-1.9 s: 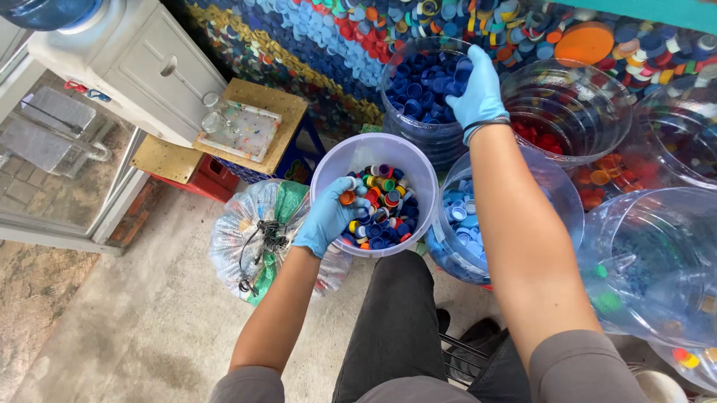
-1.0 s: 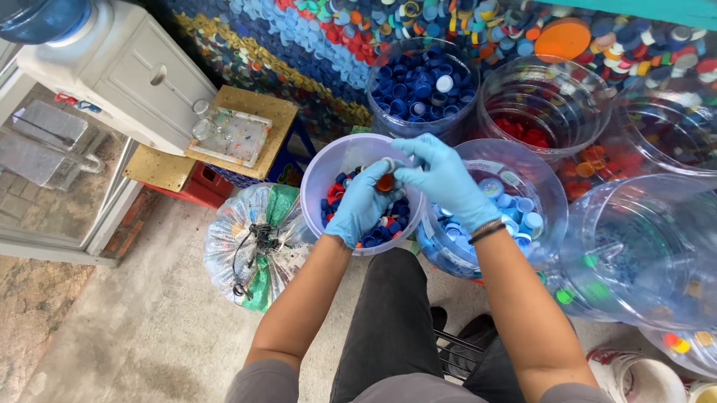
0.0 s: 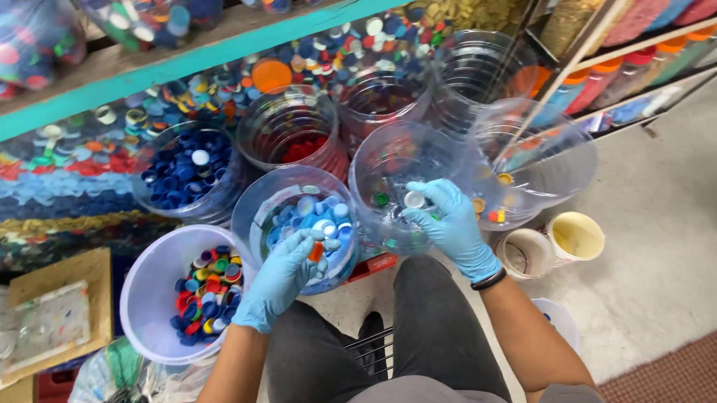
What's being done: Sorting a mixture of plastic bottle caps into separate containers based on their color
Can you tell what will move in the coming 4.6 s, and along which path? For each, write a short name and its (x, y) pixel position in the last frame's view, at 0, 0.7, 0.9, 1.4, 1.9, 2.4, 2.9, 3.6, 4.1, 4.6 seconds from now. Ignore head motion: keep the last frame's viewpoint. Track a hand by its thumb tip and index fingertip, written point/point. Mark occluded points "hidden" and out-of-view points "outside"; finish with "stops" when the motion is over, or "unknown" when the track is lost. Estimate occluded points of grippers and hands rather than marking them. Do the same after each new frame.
orange bottle cap: (316, 252) (332, 256) (337, 243) (366, 204) (383, 107) hidden hidden hidden hidden hidden
white bottle cap: (414, 200) (484, 70) hidden hidden hidden hidden hidden hidden hidden hidden
left hand: (315, 237)/(324, 233) (328, 242)/(335, 241) (332, 239)/(335, 231) (365, 208)/(358, 191) (303, 231)/(307, 213) (214, 284)/(216, 275) (217, 288)/(199, 268) (231, 271)/(234, 264) (206, 274)/(208, 264) (252, 292)/(255, 261)
right hand: (402, 212)/(410, 185) (478, 70)/(494, 50) (474, 67)/(488, 47) (365, 216)/(359, 191) (379, 117)/(377, 97) (393, 78)/(395, 62) (306, 221)/(293, 210) (279, 287)/(264, 275) (273, 295)/(260, 278) (248, 299)/(239, 274)

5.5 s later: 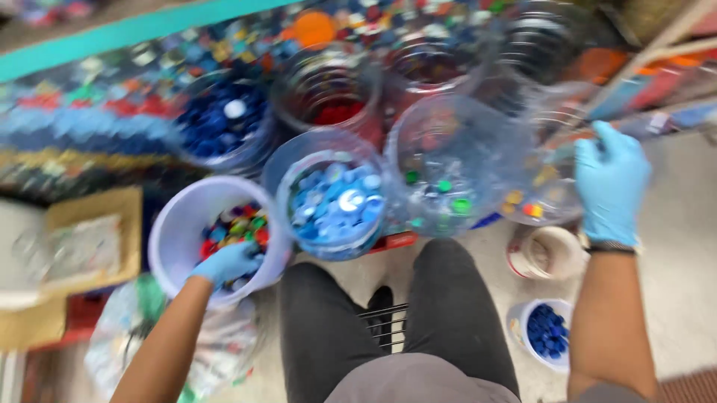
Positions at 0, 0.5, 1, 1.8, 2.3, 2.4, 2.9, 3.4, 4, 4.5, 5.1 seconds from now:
white bottle cap: (234, 109) (234, 109) (234, 109) (234, 109) (234, 109) (234, 109) (231, 110) (290, 176) (281, 223) (245, 234) (204, 247)
few dark blue caps: hidden hidden (208, 232) (242, 137) hidden hidden hidden hidden hidden hidden hidden
left hand: (261, 264)/(260, 261) (234, 250)/(245, 247) (214, 226)/(213, 220) (193, 232)/(177, 216) (230, 281)/(228, 270) (234, 287)/(234, 261) (249, 287)/(243, 285) (244, 272)/(244, 271) (214, 265)/(222, 245) (217, 259)/(205, 236) (212, 247)/(202, 235)
right hand: (589, 143)/(595, 125) (449, 181)/(445, 163) (228, 243)/(224, 227) (233, 102)/(226, 117) (212, 63)/(229, 68) (226, 81)/(224, 70) (227, 111)/(231, 102) (287, 184)/(285, 172) (272, 231)/(260, 214) (226, 248)/(216, 240) (214, 255)/(211, 248)

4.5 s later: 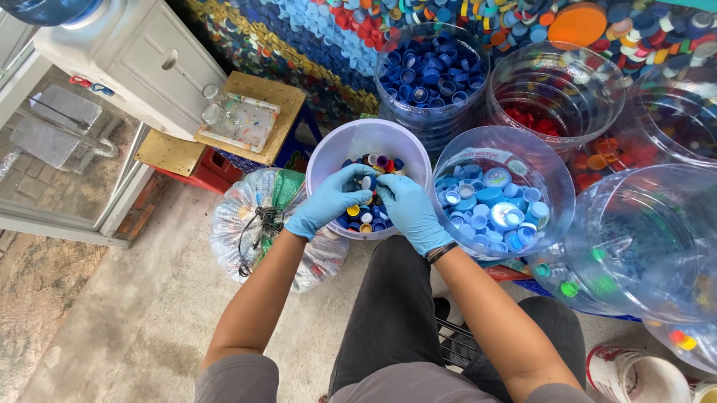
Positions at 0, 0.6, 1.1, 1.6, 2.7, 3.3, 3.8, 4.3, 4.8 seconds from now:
white bottle cap: (410, 188) (367, 178) hidden hidden hidden hidden hidden hidden hidden
dark blue bottle cap: hidden hidden hidden (380, 166) (367, 183) (367, 187) (372, 187) stops
left hand: (375, 195)/(375, 169) (376, 182)/(372, 167) (372, 162)/(374, 154) (380, 172)/(379, 154) (366, 182)/(367, 169) (359, 182)/(367, 171) (365, 189)/(370, 177) (363, 184)/(372, 176) (368, 182)/(370, 179)
right hand: (378, 189)/(375, 176) (369, 189)/(369, 181) (389, 184)/(387, 164) (374, 172)/(381, 155) (360, 193)/(364, 171) (364, 197)/(364, 174) stops

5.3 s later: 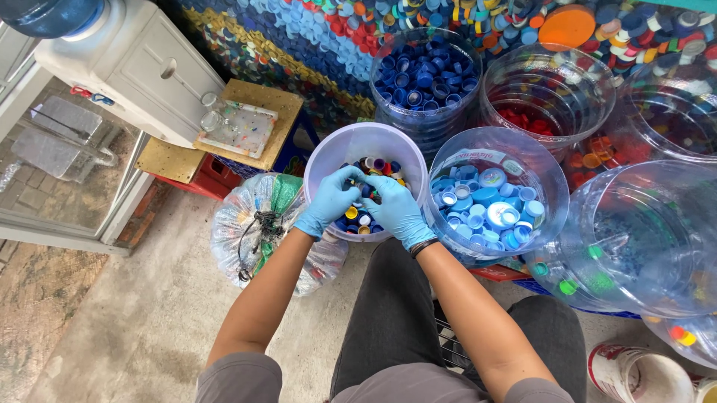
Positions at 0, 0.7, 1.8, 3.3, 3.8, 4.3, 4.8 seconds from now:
left hand: (358, 189)/(366, 178) (355, 173)/(361, 169) (349, 175)/(356, 172) (378, 222)/(367, 218) (379, 227)/(374, 228) (360, 213)/(379, 221) (367, 208)/(376, 207)
right hand: (362, 198)/(361, 175) (363, 188)/(366, 169) (399, 130)/(398, 121) outside outside outside (527, 233)/(519, 213)

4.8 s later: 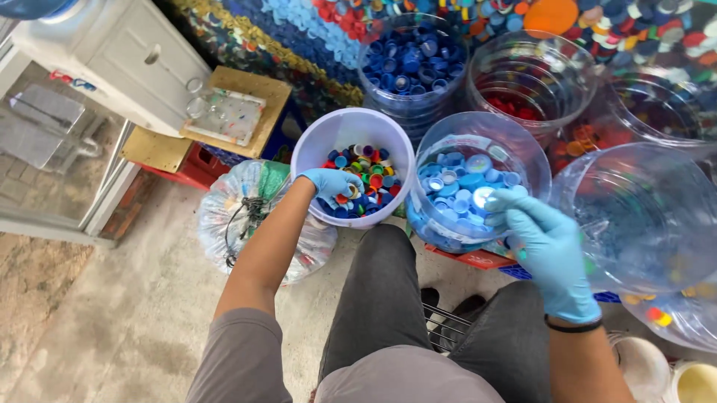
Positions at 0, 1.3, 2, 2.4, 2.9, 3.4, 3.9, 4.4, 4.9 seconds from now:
white bottle cap: (352, 190) (356, 158) hidden hidden outside hidden hidden hidden hidden
dark blue bottle cap: hidden hidden hidden (364, 157) (347, 159) (379, 174) (383, 165) hidden hidden
left hand: (354, 194)/(364, 193) (358, 165)/(366, 159) (374, 164)/(377, 159) (365, 165)/(367, 155) (354, 168)/(354, 164) (394, 189)/(385, 163) (383, 185)/(383, 155) (343, 201)/(346, 192) (351, 180)/(344, 164)
right hand: (507, 211)/(499, 192) (358, 154)/(362, 150) (379, 166)/(368, 150) (550, 165)/(544, 147) outside (631, 162)/(627, 145) (383, 162)/(380, 148) (423, 72)/(429, 57) (386, 142)/(382, 125)

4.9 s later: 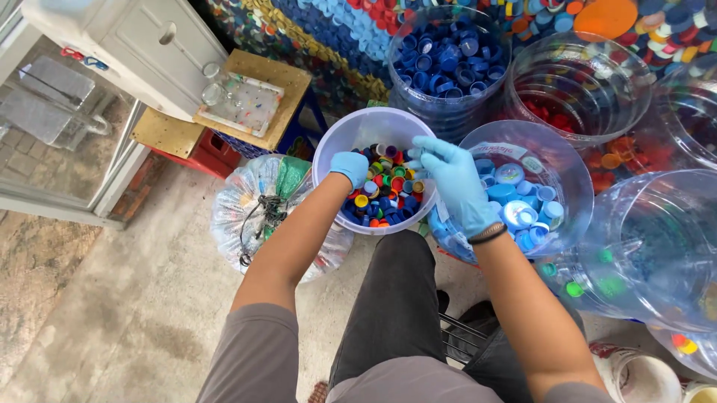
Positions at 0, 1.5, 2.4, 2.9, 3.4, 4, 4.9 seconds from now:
few dark blue caps: hidden hidden (395, 161) (428, 130) hidden hidden hidden
left hand: (370, 183)/(363, 165) (359, 189)/(359, 192) (413, 141)/(407, 148) (382, 128)/(376, 108) (368, 203)/(366, 204) (373, 223)/(367, 202) (394, 142)/(388, 120)
right hand: (419, 154)/(415, 135) (396, 184)/(390, 170) (406, 141)/(387, 146) (428, 100)/(431, 105) (512, 19)/(490, 25) (379, 180)/(373, 180) (422, 107)/(413, 108)

